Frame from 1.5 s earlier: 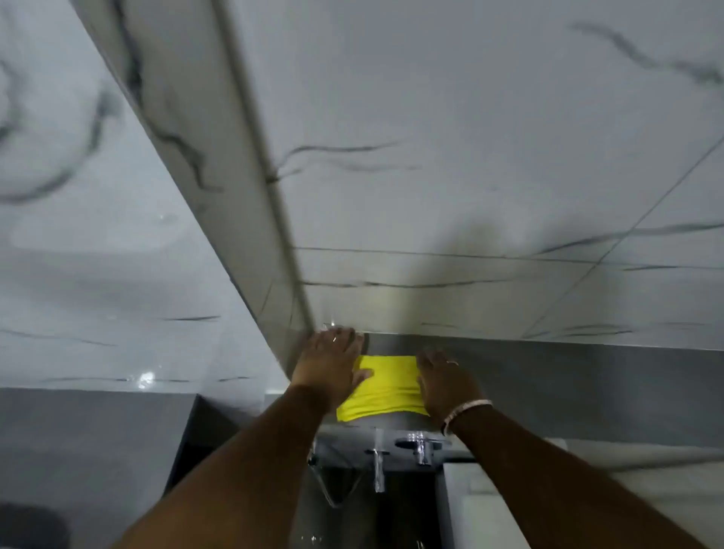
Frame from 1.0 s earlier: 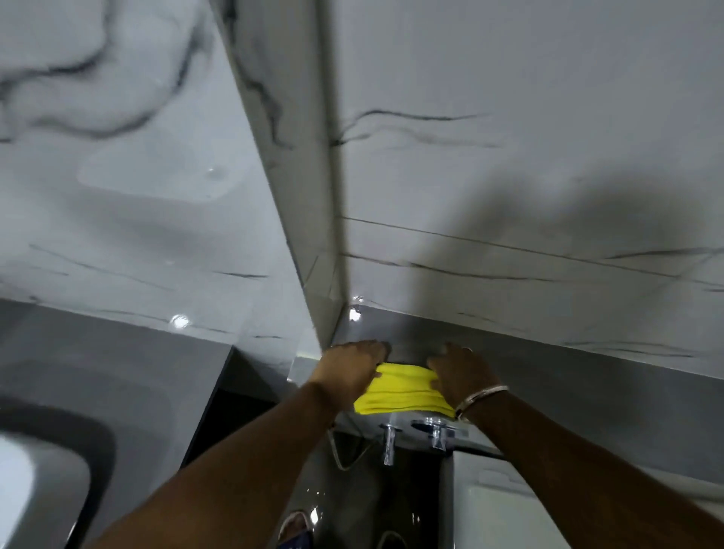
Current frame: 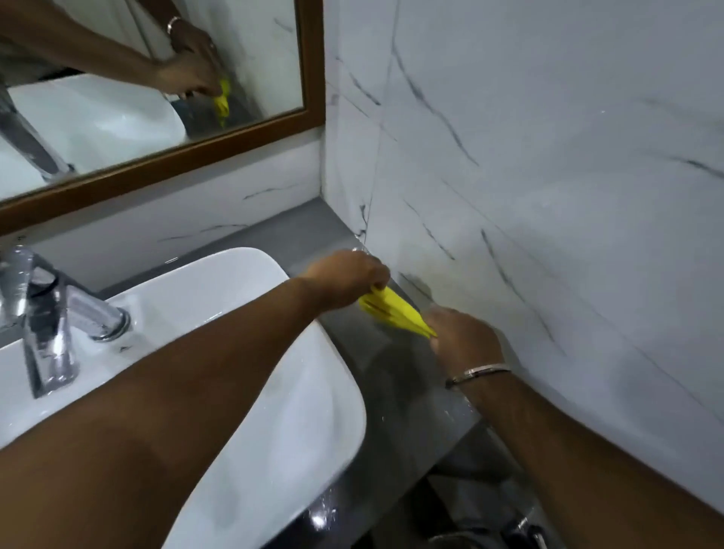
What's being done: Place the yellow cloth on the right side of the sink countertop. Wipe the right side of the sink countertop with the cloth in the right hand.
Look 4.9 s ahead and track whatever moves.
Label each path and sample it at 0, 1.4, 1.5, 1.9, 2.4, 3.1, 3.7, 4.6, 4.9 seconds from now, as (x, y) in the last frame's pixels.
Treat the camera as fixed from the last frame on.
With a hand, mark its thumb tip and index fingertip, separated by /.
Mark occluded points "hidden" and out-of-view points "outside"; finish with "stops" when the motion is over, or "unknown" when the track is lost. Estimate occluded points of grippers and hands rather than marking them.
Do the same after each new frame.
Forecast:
yellow cloth: (397, 311) (343, 288) (380, 359) (346, 289) (369, 309) (380, 363) (402, 395) (387, 458) (439, 385)
left hand: (366, 286)/(373, 287) (326, 312)/(304, 259) (327, 311)/(306, 260) (327, 313)/(306, 260) (347, 347)/(327, 271) (347, 350)/(340, 282) (347, 350)/(342, 286) (348, 344)/(332, 286) (231, 521)/(201, 450)
right hand: (435, 334)/(423, 318) (341, 324)/(315, 311) (371, 390)/(336, 370) (329, 298)/(326, 275) (361, 345)/(347, 313) (364, 396)/(341, 354) (390, 427)/(357, 397) (374, 483)/(354, 440) (427, 404)/(425, 368)

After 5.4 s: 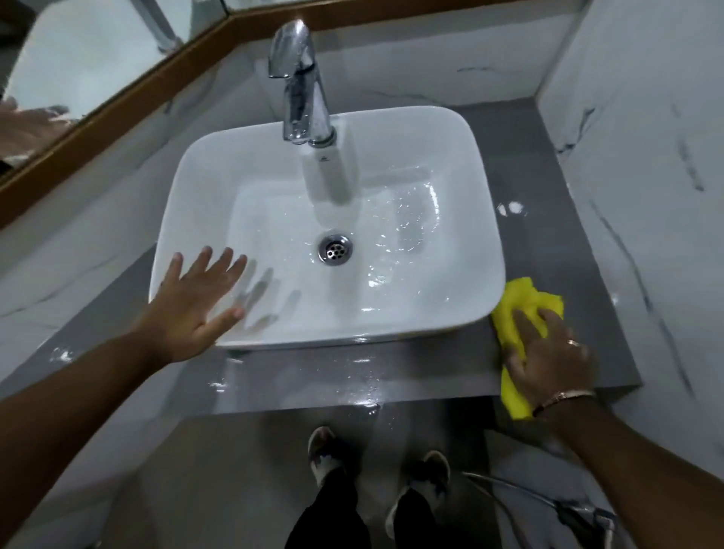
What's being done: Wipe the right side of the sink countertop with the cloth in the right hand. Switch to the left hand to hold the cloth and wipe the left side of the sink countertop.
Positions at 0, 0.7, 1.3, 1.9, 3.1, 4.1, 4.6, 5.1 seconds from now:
yellow cloth: (526, 340) (377, 380) (377, 382) (288, 397) (204, 384) (131, 363) (153, 390) (169, 371)
left hand: (243, 307)/(243, 261) (242, 312)/(241, 260) (241, 314)/(240, 258) (248, 310)/(247, 258) (211, 407)/(222, 377) (151, 347)/(132, 333) (183, 375)/(169, 348) (186, 357)/(178, 329)
right hand: (500, 354)/(505, 322) (372, 391)/(385, 346) (377, 388)/(394, 356) (363, 372)/(372, 345) (185, 313)/(204, 288) (182, 313)/(201, 296) stops

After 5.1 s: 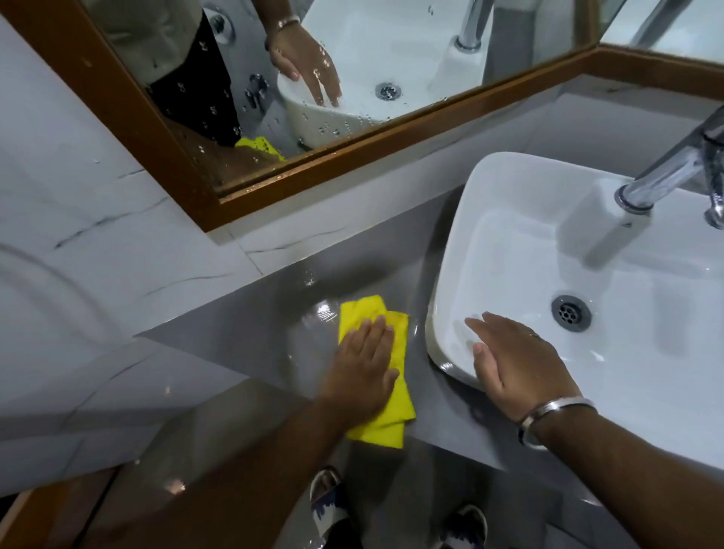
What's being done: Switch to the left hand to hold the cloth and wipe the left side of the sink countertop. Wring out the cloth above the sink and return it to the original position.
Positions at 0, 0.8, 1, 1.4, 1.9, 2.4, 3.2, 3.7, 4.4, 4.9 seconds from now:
yellow cloth: (376, 371) (351, 381) (371, 374) (402, 391) (398, 385) (401, 418) (670, 351) (695, 360) (705, 354) (710, 356)
left hand: (392, 363)/(381, 327) (381, 372)/(361, 337) (382, 383)/(367, 343) (429, 385)/(392, 356) (359, 389)/(365, 361) (354, 409)/(369, 356) (646, 359)/(641, 362) outside/(715, 371) (633, 361)/(626, 318) (655, 328)/(618, 312)
right hand: (479, 344)/(471, 321) (482, 344)/(470, 320) (485, 345)/(472, 318) (487, 347)/(474, 317) (382, 451)/(427, 384) (393, 430)/(384, 439) (691, 365)/(692, 361) (668, 315)/(663, 315) (706, 349)/(684, 332) outside

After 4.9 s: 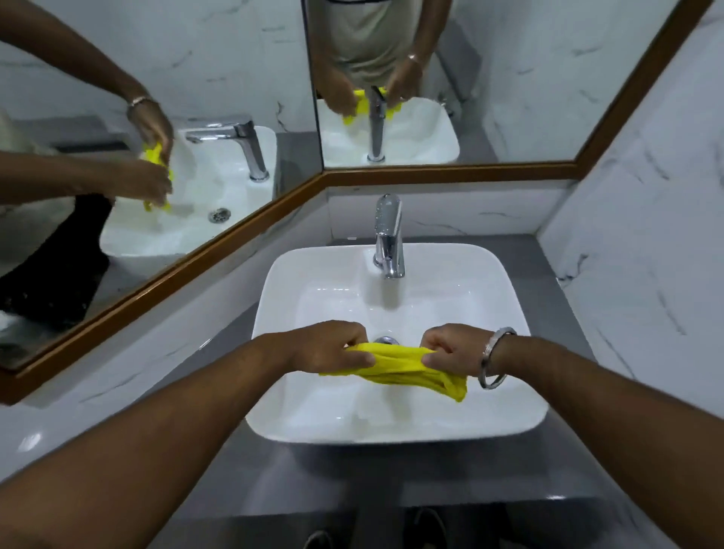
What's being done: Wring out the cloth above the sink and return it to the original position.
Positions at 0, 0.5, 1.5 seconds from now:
yellow cloth: (398, 367) (400, 347) outside
left hand: (371, 358)/(356, 353) (372, 373)/(368, 341) outside
right hand: (420, 357)/(428, 358) (446, 324)/(445, 320) outside

